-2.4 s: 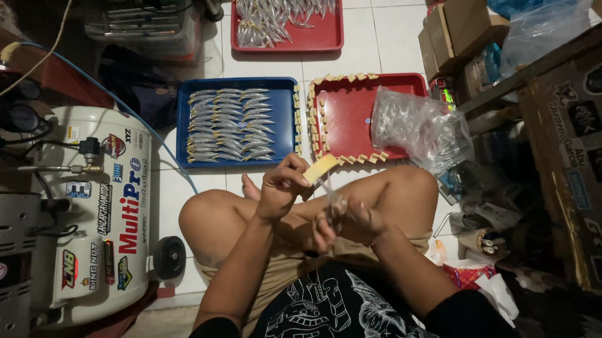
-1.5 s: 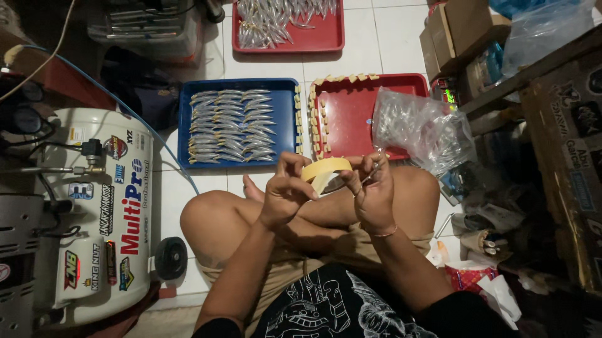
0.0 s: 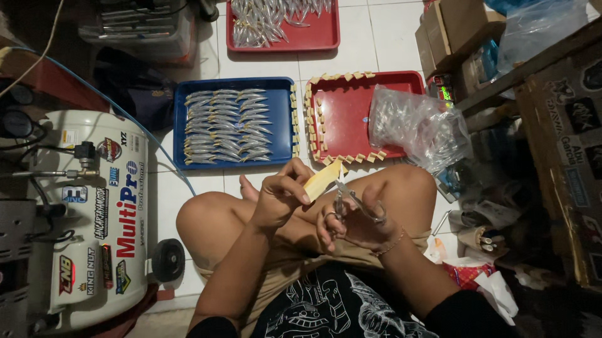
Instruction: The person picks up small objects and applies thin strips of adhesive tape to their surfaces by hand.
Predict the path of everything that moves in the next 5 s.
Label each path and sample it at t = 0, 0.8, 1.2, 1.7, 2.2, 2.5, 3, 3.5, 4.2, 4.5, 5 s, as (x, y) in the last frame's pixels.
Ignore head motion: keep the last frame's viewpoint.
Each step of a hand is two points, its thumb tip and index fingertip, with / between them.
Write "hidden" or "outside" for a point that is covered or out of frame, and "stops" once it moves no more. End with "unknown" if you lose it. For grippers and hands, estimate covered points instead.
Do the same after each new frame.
yellow masking tape roll: (322, 182) (321, 177) (316, 175) (309, 177) (278, 163) (277, 159) (278, 155) (289, 170) (299, 190) stops
metal scissors: (346, 199) (338, 193) (363, 173) (337, 135) (349, 111) (345, 93) (331, 88) (331, 137) (304, 188) stops
freshly cut yellow tape strip: hidden hidden (333, 168) (309, 143) (335, 124) (328, 106) (321, 96) (329, 98) stops
left hand: (313, 199)/(305, 202) (307, 181)/(299, 186) (303, 176)/(299, 177) (289, 154)/(293, 137) (267, 147)/(263, 139) (269, 148)/(263, 139) (271, 148)/(264, 139) (294, 165)/(277, 155) (292, 182)/(288, 176) (291, 179)/(289, 171) (287, 151)/(288, 151)
right hand: (382, 183)/(340, 231) (361, 185)/(342, 217) (379, 179)/(358, 191) (315, 146)/(333, 130) (343, 122)/(351, 120) (335, 105)/(346, 99) (333, 99)/(344, 86) (325, 150)/(340, 144) (306, 185)/(311, 183) (311, 184)/(314, 178) (422, 140)/(420, 139)

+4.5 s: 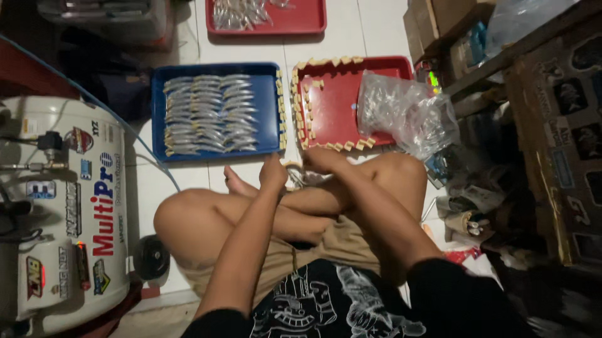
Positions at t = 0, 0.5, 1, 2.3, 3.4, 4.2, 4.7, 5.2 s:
silver fishing lure: hidden hidden hidden (314, 163) (291, 158) (313, 166) (308, 176) (311, 179)
small yellow tape piece: (370, 142) (370, 142) (370, 142) (370, 142) (373, 141) (316, 135) (311, 141) (312, 145)
left hand: (281, 167)/(278, 159) (277, 137)/(277, 137) (259, 124)/(257, 123) (310, 159)/(317, 154) (289, 146)/(290, 146) (305, 153)/(314, 147) (301, 155)/(316, 154) (305, 157)/(319, 157)
right hand: (301, 171)/(304, 165) (411, 126)/(410, 126) (402, 125)/(413, 121) (309, 163)/(316, 148) (372, 135)/(374, 130) (317, 136)/(319, 119) (313, 136)/(314, 125) (312, 142)/(314, 130)

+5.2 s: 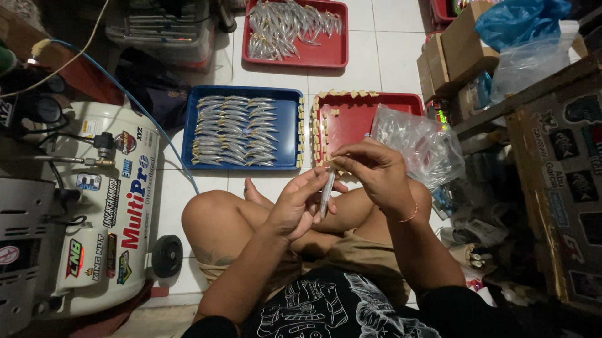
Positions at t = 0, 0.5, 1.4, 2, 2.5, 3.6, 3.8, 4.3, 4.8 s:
silver fishing lure: (326, 192) (324, 193) (320, 194) (317, 182) (318, 178) (322, 178) (325, 176) (316, 176) (320, 176)
left hand: (324, 173)/(335, 175) (322, 174)/(331, 176) (322, 171)/(333, 177) (325, 173)/(323, 165) (328, 173)/(324, 167) (333, 184)/(325, 169) (337, 182)/(328, 169) (328, 174)/(324, 164) (332, 174)/(326, 166)
right hand: (332, 160)/(334, 151) (329, 163)/(332, 155) (329, 167)/(336, 169) (339, 169)/(337, 171) (335, 165)/(333, 163) (370, 146)/(391, 137) (343, 162)/(363, 142) (332, 162)/(364, 140) (339, 166)/(350, 155)

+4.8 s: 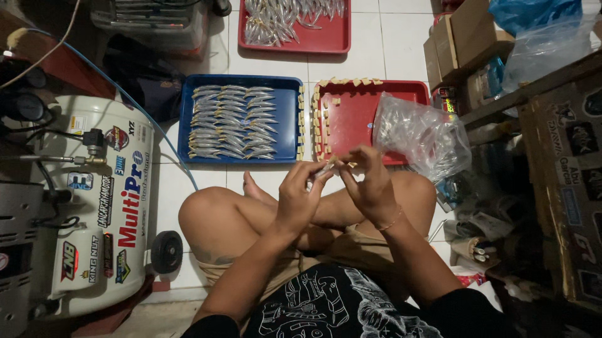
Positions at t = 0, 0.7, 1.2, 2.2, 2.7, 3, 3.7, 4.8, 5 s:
silver fishing lure: (320, 175) (325, 172) (319, 180) (319, 187) (320, 180) (318, 186) (266, 123) hidden hidden
small yellow tape piece: (335, 162) (332, 158) (329, 153) (333, 162) (325, 155) (313, 162) hidden hidden hidden
left hand: (333, 173)/(326, 165) (332, 175)/(326, 161) (324, 170)/(323, 161) (321, 166)/(334, 170) (315, 163)/(325, 160) (310, 160)/(317, 157) (261, 126)/(260, 125) (295, 161)/(291, 161) (290, 157)/(288, 155)
right hand: (340, 163)/(351, 153) (334, 161)/(354, 136) (328, 163)/(352, 132) (332, 158)/(341, 126) (355, 145)/(364, 131) (320, 187)/(332, 170) (340, 118)/(347, 109) (355, 136)/(355, 131) (397, 123)/(401, 122)

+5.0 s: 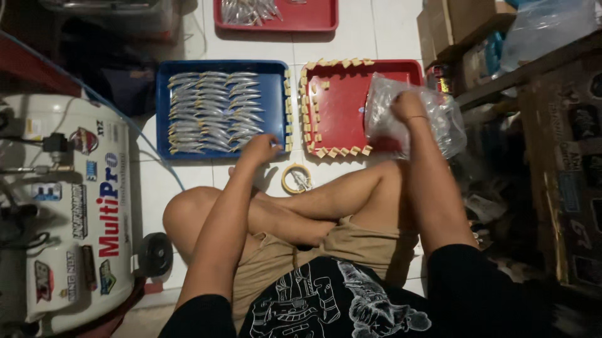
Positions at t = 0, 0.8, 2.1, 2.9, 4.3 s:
silver fishing lure: hidden hidden hidden (305, 160) (321, 181)
small yellow tape piece: (366, 150) (366, 150) (366, 150) (366, 150) (360, 174)
left hand: (279, 148)/(277, 145) (277, 137)/(273, 133) (310, 146)/(303, 149) (296, 146)/(307, 145) (314, 177)/(324, 170)
right hand: (391, 105)/(395, 103) (414, 113)/(419, 115) (416, 110)/(417, 110) (364, 123)/(368, 118) (356, 173)/(359, 162)

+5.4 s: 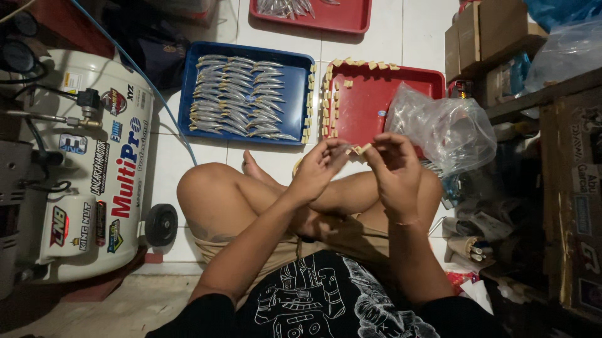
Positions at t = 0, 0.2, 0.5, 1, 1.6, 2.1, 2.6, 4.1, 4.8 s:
silver fishing lure: (339, 156) (336, 151) (335, 150) (343, 149) (331, 165) (332, 180) (331, 181) (325, 166) (323, 166)
small yellow tape piece: (363, 148) (357, 143) (353, 144) (353, 147) (355, 146) (342, 147) stops
left hand: (350, 156)/(348, 139) (358, 156)/(352, 146) (355, 149)/(352, 143) (346, 156)/(345, 141) (327, 154)/(338, 154) (331, 163)/(344, 167) (332, 164)/(345, 169) (331, 161)/(333, 153) (337, 168)/(335, 159)
right hand: (367, 147)/(378, 136) (360, 144)/(374, 135) (357, 146)/(368, 138) (353, 150)/(358, 134) (358, 146)/(366, 123) (346, 149)/(348, 142) (346, 152)/(346, 146) (344, 157)/(344, 158) (340, 150)/(338, 155)

